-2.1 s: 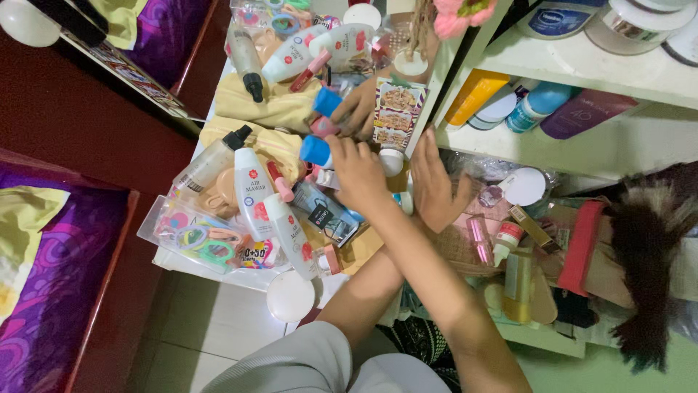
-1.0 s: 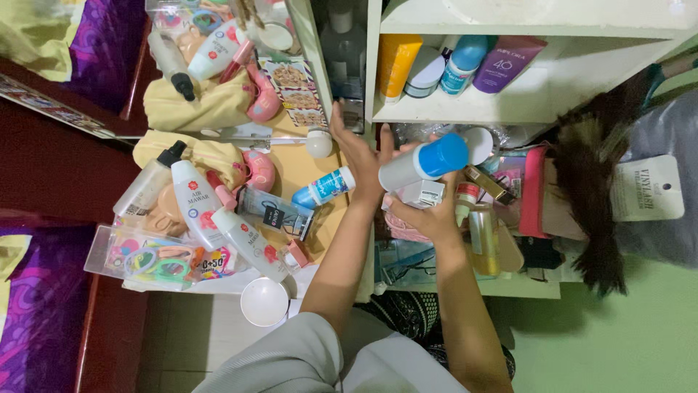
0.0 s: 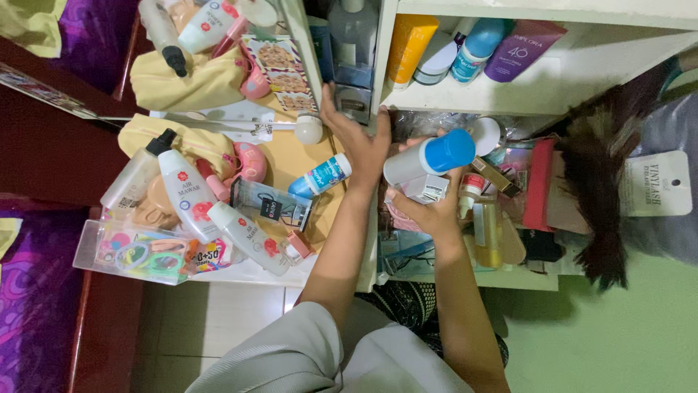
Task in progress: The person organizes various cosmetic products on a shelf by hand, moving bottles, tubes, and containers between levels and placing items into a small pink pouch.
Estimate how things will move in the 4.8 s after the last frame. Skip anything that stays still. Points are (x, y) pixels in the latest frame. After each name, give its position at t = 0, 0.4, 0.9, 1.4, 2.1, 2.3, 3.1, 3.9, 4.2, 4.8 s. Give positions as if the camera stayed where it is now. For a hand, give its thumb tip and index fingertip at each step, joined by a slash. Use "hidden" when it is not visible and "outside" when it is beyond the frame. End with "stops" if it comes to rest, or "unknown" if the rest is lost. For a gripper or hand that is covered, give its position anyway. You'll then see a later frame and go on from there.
white bottle with blue cap: (429, 157) (414, 162) (412, 165) (410, 164) (414, 170) (417, 172) (500, 128) (492, 126) (485, 131) (464, 148)
small silver cosmetic box: (429, 189) (415, 192) (413, 192) (410, 192) (414, 195) (416, 198) (518, 168) (510, 157) (522, 150) (516, 142)
mirrored cabinet door: (218, 57) (214, 58) (208, 56) (193, 52) (182, 53) (179, 50) (185, 41) stops
left hand: (380, 109)/(325, 84) (375, 107)/(321, 82) (365, 104)/(306, 83) (351, 103)/(292, 85) (338, 106)/(275, 105) (336, 111)/(278, 104) (486, 140)/(488, 114) (484, 153)/(482, 112) (475, 151)/(471, 115) (480, 150)/(477, 137)
right hand: (391, 193)/(442, 134) (379, 197)/(426, 138) (380, 198)/(417, 144) (379, 197)/(413, 150) (384, 201)/(420, 153) (388, 202)/(426, 155) (496, 153)/(526, 119) (492, 142)/(502, 125) (522, 136)/(520, 131) (512, 138)/(532, 133)

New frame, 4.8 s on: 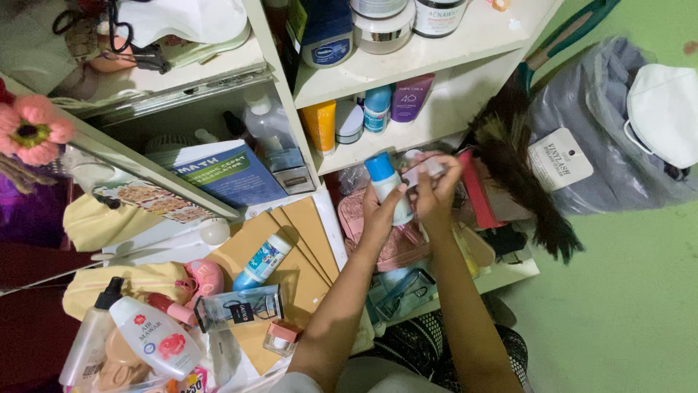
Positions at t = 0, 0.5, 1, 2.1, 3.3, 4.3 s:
white bottle with blue cap: (388, 189) (382, 180) (385, 173) (445, 148) (447, 83) (447, 83)
small silver cosmetic box: (424, 171) (431, 132) (424, 109) stops
left hand: (401, 187)/(395, 176) (401, 183)/(381, 162) (408, 178)/(390, 166) (421, 191)/(404, 154) (413, 179)/(395, 146) (435, 239)/(450, 214)
right hand: (419, 170)/(434, 160) (422, 143)/(448, 115) (424, 118)/(435, 97) (435, 160)/(447, 145) (437, 119)/(442, 114) (452, 260)/(475, 247)

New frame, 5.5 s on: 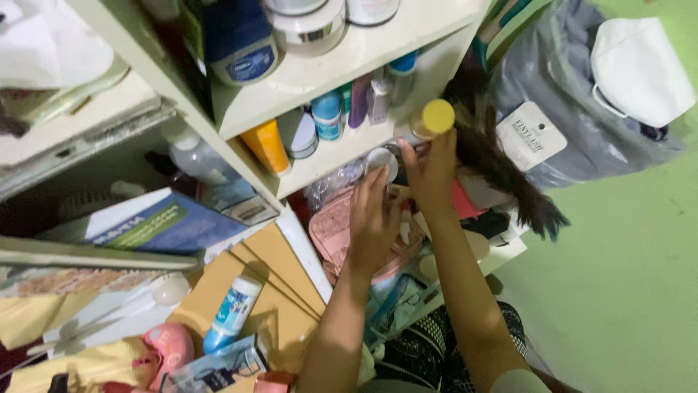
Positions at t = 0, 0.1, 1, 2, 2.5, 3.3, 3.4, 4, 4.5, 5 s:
bottle with gold cap: (429, 123) (411, 105) (393, 94) stops
small dropper bottle with red label: (400, 219) (400, 219) (400, 219) (399, 204) (393, 180) (347, 134) stops
left hand: (395, 201)/(386, 167) (394, 201)/(385, 170) (376, 205)/(380, 180) (387, 214)/(390, 190) (386, 199)/(376, 168) (376, 198)/(344, 163) (375, 198)/(345, 162) (365, 200)/(365, 181) (375, 208)/(376, 183) (391, 205)/(387, 179)
right hand: (400, 147)/(419, 126) (394, 131)/(415, 109) (404, 174)/(415, 141) (401, 214)/(410, 201) (386, 195)/(398, 167) (347, 147)/(362, 127) (347, 145)/(364, 129) (410, 198)/(415, 179) (418, 206)/(418, 187) (410, 207)/(422, 182)

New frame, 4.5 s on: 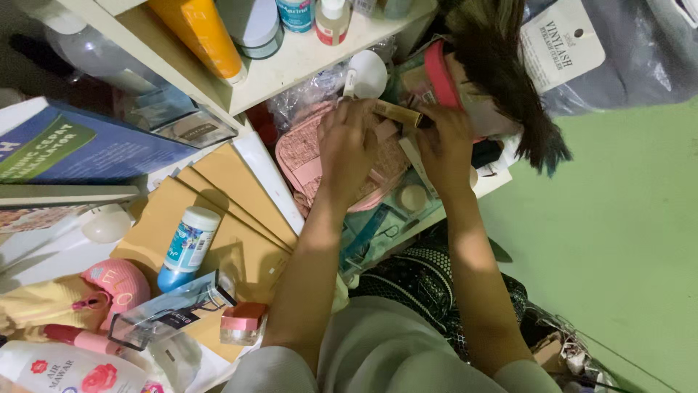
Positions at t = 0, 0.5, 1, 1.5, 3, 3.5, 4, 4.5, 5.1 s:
black and gold box: (398, 114) (403, 119) (368, 76) (308, 42) (299, 59) stops
pink lip gloss tube: hidden hidden hidden hidden (394, 168) (413, 129) (374, 87) (380, 100) (365, 76)
left hand: (367, 131)/(370, 98) (388, 128)/(386, 94) (366, 110)/(335, 70) (340, 111)/(307, 75) (382, 132)/(388, 122) (402, 137)/(407, 129) (366, 105)/(360, 83) (371, 108)/(366, 82) (368, 103)/(340, 63)
right hand: (418, 131)/(423, 107) (413, 132)/(434, 100) (366, 102)/(377, 84) (323, 69)/(336, 38) (394, 177)/(397, 158) (426, 127)/(434, 100) (369, 150)/(441, 58) (357, 137)/(424, 42) (372, 81)/(376, 62)

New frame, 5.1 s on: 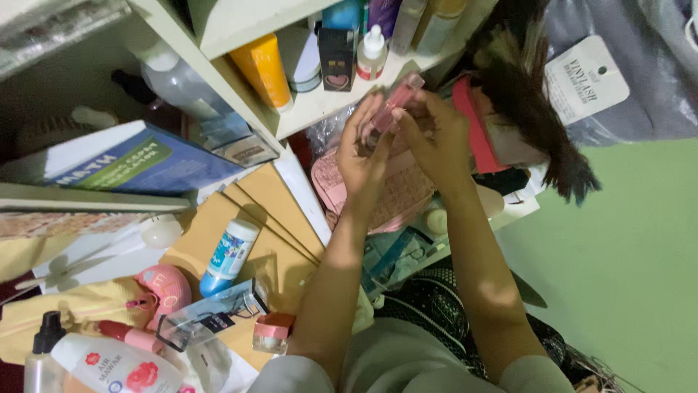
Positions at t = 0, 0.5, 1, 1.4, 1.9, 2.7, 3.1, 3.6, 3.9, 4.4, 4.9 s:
pink lip gloss tube: (394, 105) (398, 36) stops
small mauve bottle with white cap: hidden (377, 119) (368, 112) (362, 112) (354, 113) (371, 124) (379, 132) (382, 116) hidden hidden hidden
clear eyelash curler package: (395, 255) (395, 255) (395, 255) (395, 255) (395, 255) (395, 255) (389, 260) (443, 186) (431, 101) (324, 103) (310, 90)
left hand: (393, 129)/(370, 95) (380, 127)/(340, 97) (383, 128)/(342, 97) (375, 125)/(320, 92) (369, 122)/(324, 93) (370, 134)/(366, 127) (380, 135)/(382, 131) (391, 128)/(394, 121) (385, 130)/(387, 116) (331, 140)/(298, 125) (322, 136)/(296, 119)
right hand: (398, 110)/(402, 94) (397, 64)/(405, 50) (401, 67)/(409, 52) (382, 112)/(371, 82) (368, 116)/(360, 73) (428, 245)/(411, 216) (410, 273)/(398, 260) (436, 210)/(450, 185) (418, 133)/(436, 106) (330, 129)/(345, 91) (327, 114)/(331, 91)

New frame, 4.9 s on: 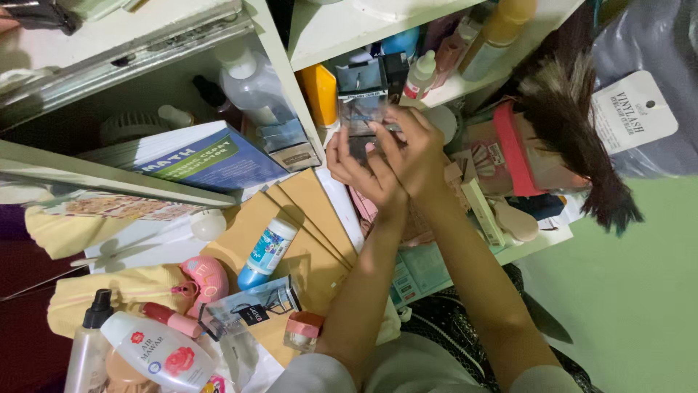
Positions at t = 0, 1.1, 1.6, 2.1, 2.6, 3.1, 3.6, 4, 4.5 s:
clear eyelash curler package: (362, 104) (349, 94) stops
slim cream box: (482, 213) (482, 213) (482, 213) (482, 213) (482, 213) (482, 213) (482, 213) (488, 227) (468, 217)
beige teardrop puff: (516, 222) (516, 222) (515, 226) (522, 216) (513, 217) (510, 219) (508, 221) (498, 219) (469, 209)
small yellowish bottle with white cap: hidden hidden hidden hidden (492, 228) (489, 236) (493, 231) (481, 231) (465, 226)
left hand: (368, 147)/(345, 129) (387, 156)/(377, 141) (429, 161)/(434, 151) (448, 180)/(459, 162) (454, 180)/(462, 165) (458, 182)/(466, 166) (459, 186)/(466, 170) (458, 184)/(465, 168) (388, 137)/(391, 132)
right hand: (377, 126)/(383, 106) (429, 166)/(434, 148) (479, 232)/(489, 219) (475, 231)/(486, 211) (512, 243)/(515, 211) (486, 256)/(494, 224) (482, 241)/(496, 216) (459, 237)/(487, 218) (443, 232)/(460, 200)

